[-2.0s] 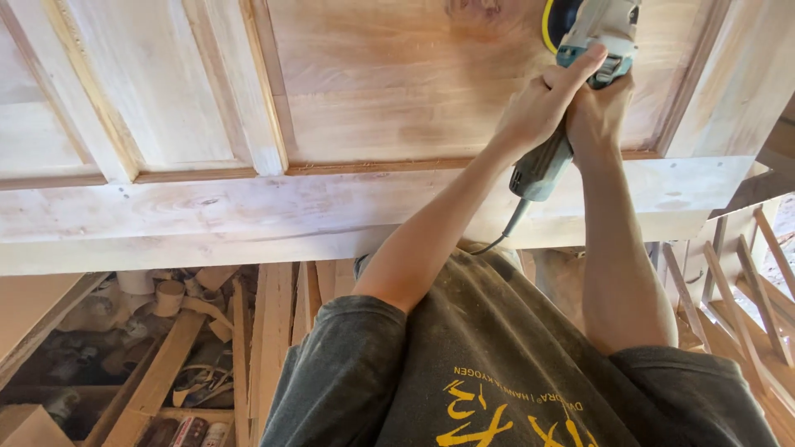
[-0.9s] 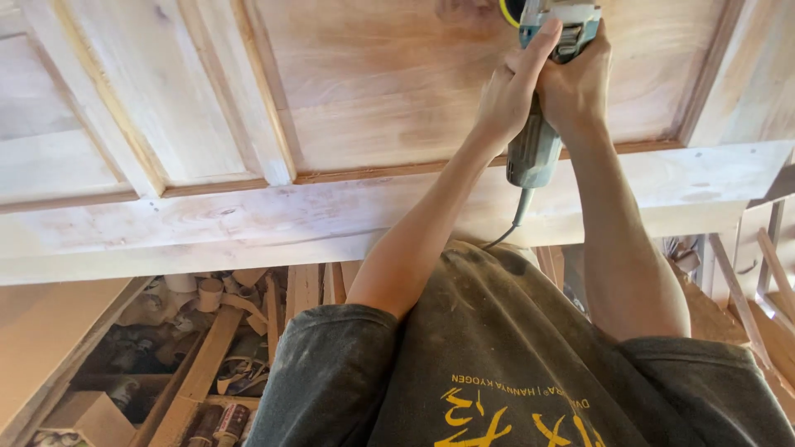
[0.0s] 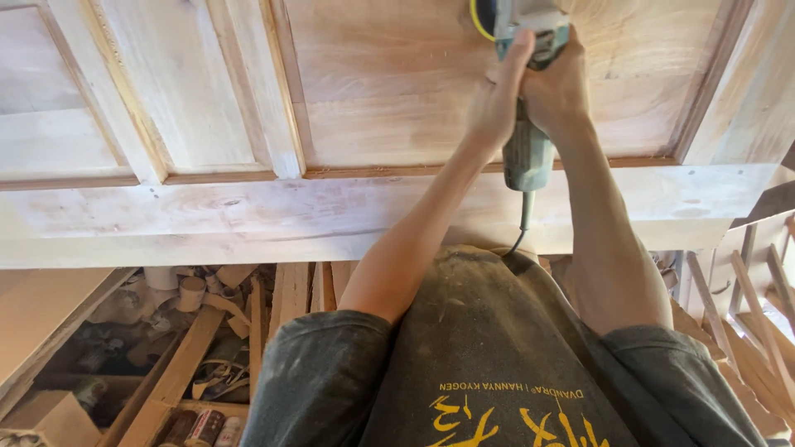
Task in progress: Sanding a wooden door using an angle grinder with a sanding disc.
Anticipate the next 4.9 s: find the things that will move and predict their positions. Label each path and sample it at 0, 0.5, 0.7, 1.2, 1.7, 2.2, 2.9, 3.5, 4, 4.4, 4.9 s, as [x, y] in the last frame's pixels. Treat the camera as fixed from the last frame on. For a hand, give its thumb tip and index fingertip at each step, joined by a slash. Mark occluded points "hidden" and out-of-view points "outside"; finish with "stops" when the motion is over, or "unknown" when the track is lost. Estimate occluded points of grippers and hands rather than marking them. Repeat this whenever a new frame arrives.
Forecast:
teal angle grinder with sanding disc: [532, 56] [571, 66] [480, 62] [488, 71] [508, 76] [483, 70] [430, 77] [430, 78] [335, 66] [334, 95] [399, 101]
left hand: [524, 45]/[544, 83] [565, 56]/[579, 90] [456, 63]/[469, 104] [466, 71]/[485, 115] [485, 73]/[517, 84] [460, 61]/[488, 68] [395, 66]/[424, 73] [395, 66]/[432, 77] [286, 67]/[345, 73] [292, 106]/[347, 108] [360, 108]/[406, 117]
right hand: [507, 61]/[534, 27] [539, 70]/[562, 50] [459, 75]/[483, 37] [463, 80]/[486, 55] [476, 75]/[498, 61] [453, 54]/[468, 69] [408, 50]/[431, 60] [394, 54]/[416, 75] [303, 64]/[340, 52] [309, 105]/[348, 83] [376, 104]/[395, 81]

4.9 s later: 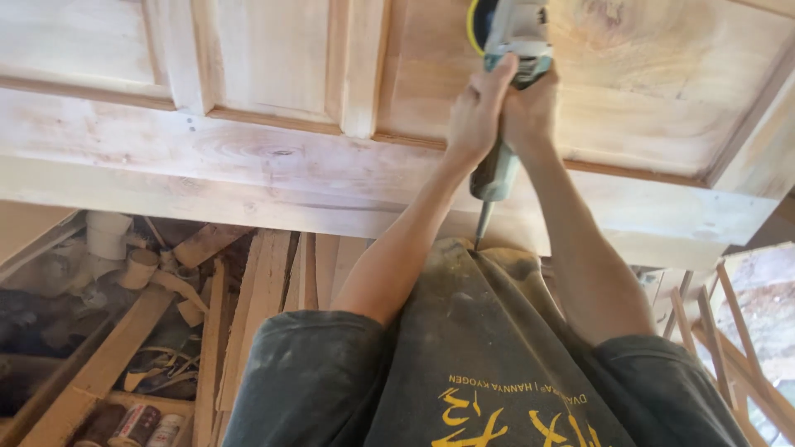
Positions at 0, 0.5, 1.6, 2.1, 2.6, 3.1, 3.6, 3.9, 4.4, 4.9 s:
teal angle grinder with sanding disc: [519, 75] [602, 114] [440, 151] [517, 156] [544, 159] [523, 155] [494, 162] [599, 164] [511, 124] [464, 112]
left hand: [509, 67]/[511, 95] [608, 104]/[595, 140] [424, 154]/[444, 158] [514, 157]/[518, 167] [540, 161]/[535, 177] [517, 156]/[519, 170] [499, 160]/[475, 156] [617, 167]/[585, 169] [503, 118]/[503, 145] [449, 106]/[458, 134]
right hand: [488, 76]/[510, 57] [577, 109]/[580, 109] [422, 162]/[450, 138] [485, 165]/[514, 133] [515, 164]/[537, 138] [497, 161]/[523, 133] [468, 167]/[499, 145] [568, 158]/[580, 148] [483, 128]/[516, 118] [436, 114]/[474, 105]

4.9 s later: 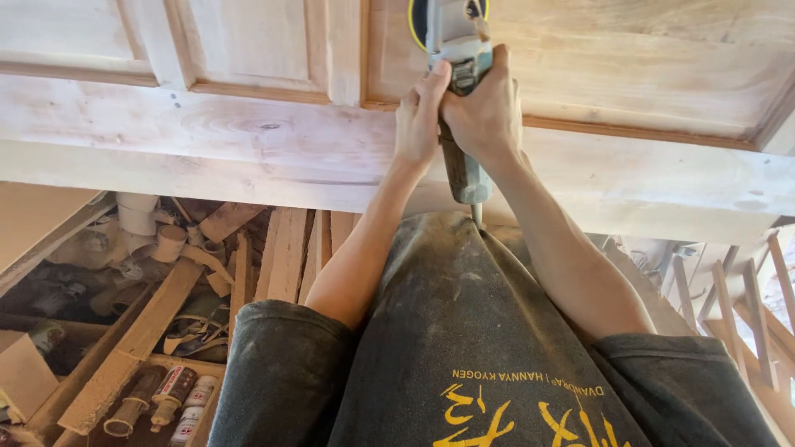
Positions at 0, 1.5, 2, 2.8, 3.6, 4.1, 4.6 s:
teal angle grinder with sanding disc: [460, 75] [463, 90] [492, 109] [592, 126] [587, 129] [544, 115] [614, 114]
left hand: [439, 69]/[456, 100] [452, 85]/[452, 99] [487, 104]/[475, 107] [607, 123]/[571, 146] [583, 129]/[565, 131] [522, 119]/[533, 142] [603, 136]/[595, 137]
right hand: [428, 79]/[473, 65] [433, 81]/[468, 69] [459, 107]/[495, 89] [564, 120]/[582, 104] [554, 145]/[583, 106] [523, 132]/[557, 103] [591, 140]/[616, 96]

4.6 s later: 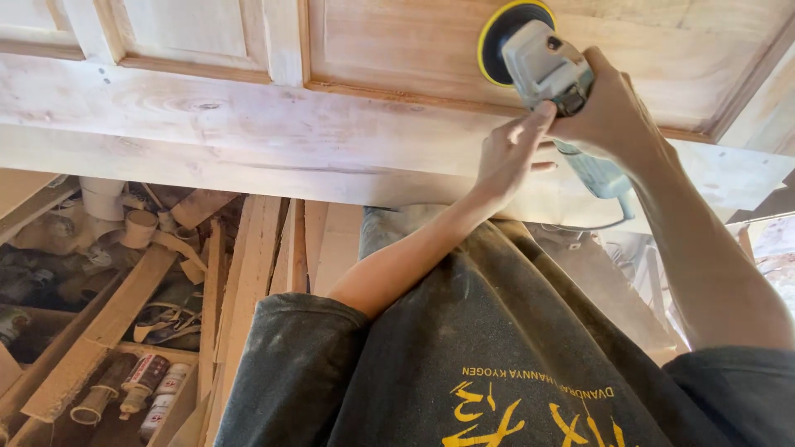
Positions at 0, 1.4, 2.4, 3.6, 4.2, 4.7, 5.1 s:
teal angle grinder with sanding disc: [564, 97] [755, 117] [725, 162] outside [729, 1] [793, 21] [780, 12]
left hand: [546, 118]/[549, 122] outside/[720, 147] [755, 155]/[687, 185] outside/[778, 54] outside outside/[742, 3] outside/[727, 5]
right hand: [542, 124]/[568, 79] [714, 114]/[737, 103] [701, 159]/[721, 148] outside [693, 3]/outside outside outside

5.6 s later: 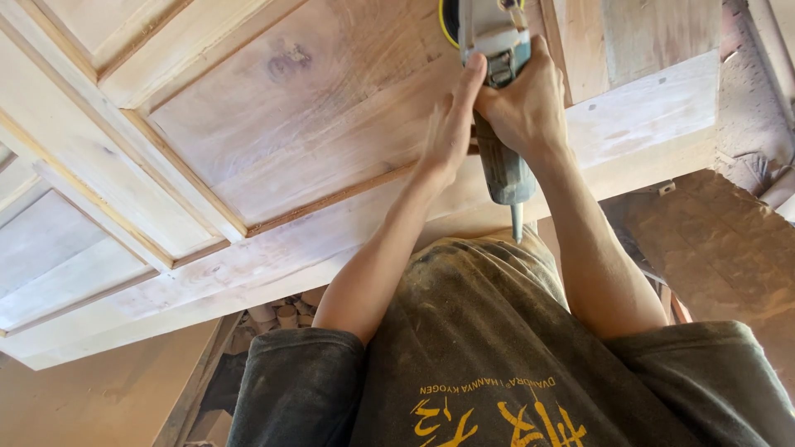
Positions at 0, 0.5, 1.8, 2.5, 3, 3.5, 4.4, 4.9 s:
teal angle grinder with sanding disc: [497, 72] [488, 77] [496, 106] [467, 99] [431, 102] [325, 135] [258, 164] [358, 130]
left hand: [475, 66]/[498, 93] [460, 78]/[496, 90] [454, 95]/[487, 124] [400, 109]/[471, 99] [400, 123]/[429, 86] [290, 141]/[325, 104] [211, 164]/[253, 129] [311, 102]/[349, 92]
right hand: [465, 75]/[503, 57] [453, 86]/[476, 47] [472, 76]/[484, 75] [451, 82]/[474, 67] [411, 117]/[414, 67] [306, 139]/[322, 124] [225, 164]/[252, 150] [315, 105]/[332, 96]

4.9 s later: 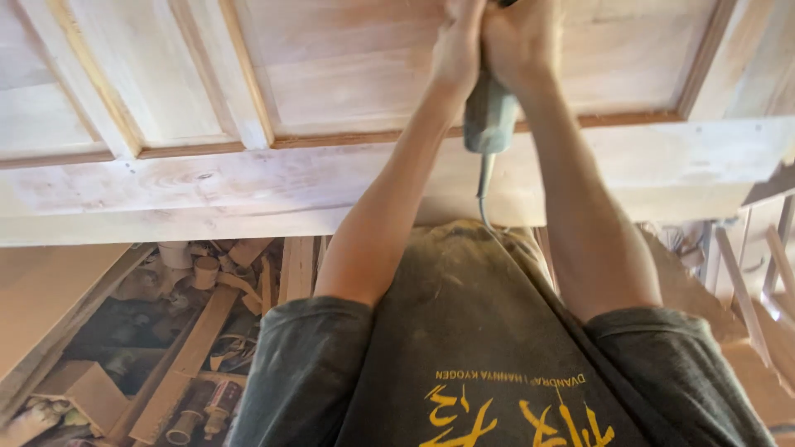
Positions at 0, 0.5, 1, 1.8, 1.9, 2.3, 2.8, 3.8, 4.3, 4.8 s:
teal angle grinder with sanding disc: [494, 56] [569, 59] [599, 45] [530, 24] [506, 13] [603, 32] [633, 3] [615, 18] [421, 36] [404, 5]
left hand: outside/[481, 14] outside/[575, 33] outside/[603, 21] outside outside outside/[596, 1] outside/[630, 23] [616, 1]/[614, 48] [404, 33]/[435, 23] outside/[418, 0]
right hand: [478, 1]/[490, 2] [606, 16]/[606, 34] [623, 2]/[621, 18] [508, 1]/[527, 4] [485, 8]/outside [567, 3]/[580, 3] outside [585, 21]/[594, 13] [406, 56]/[433, 18] [375, 9]/outside

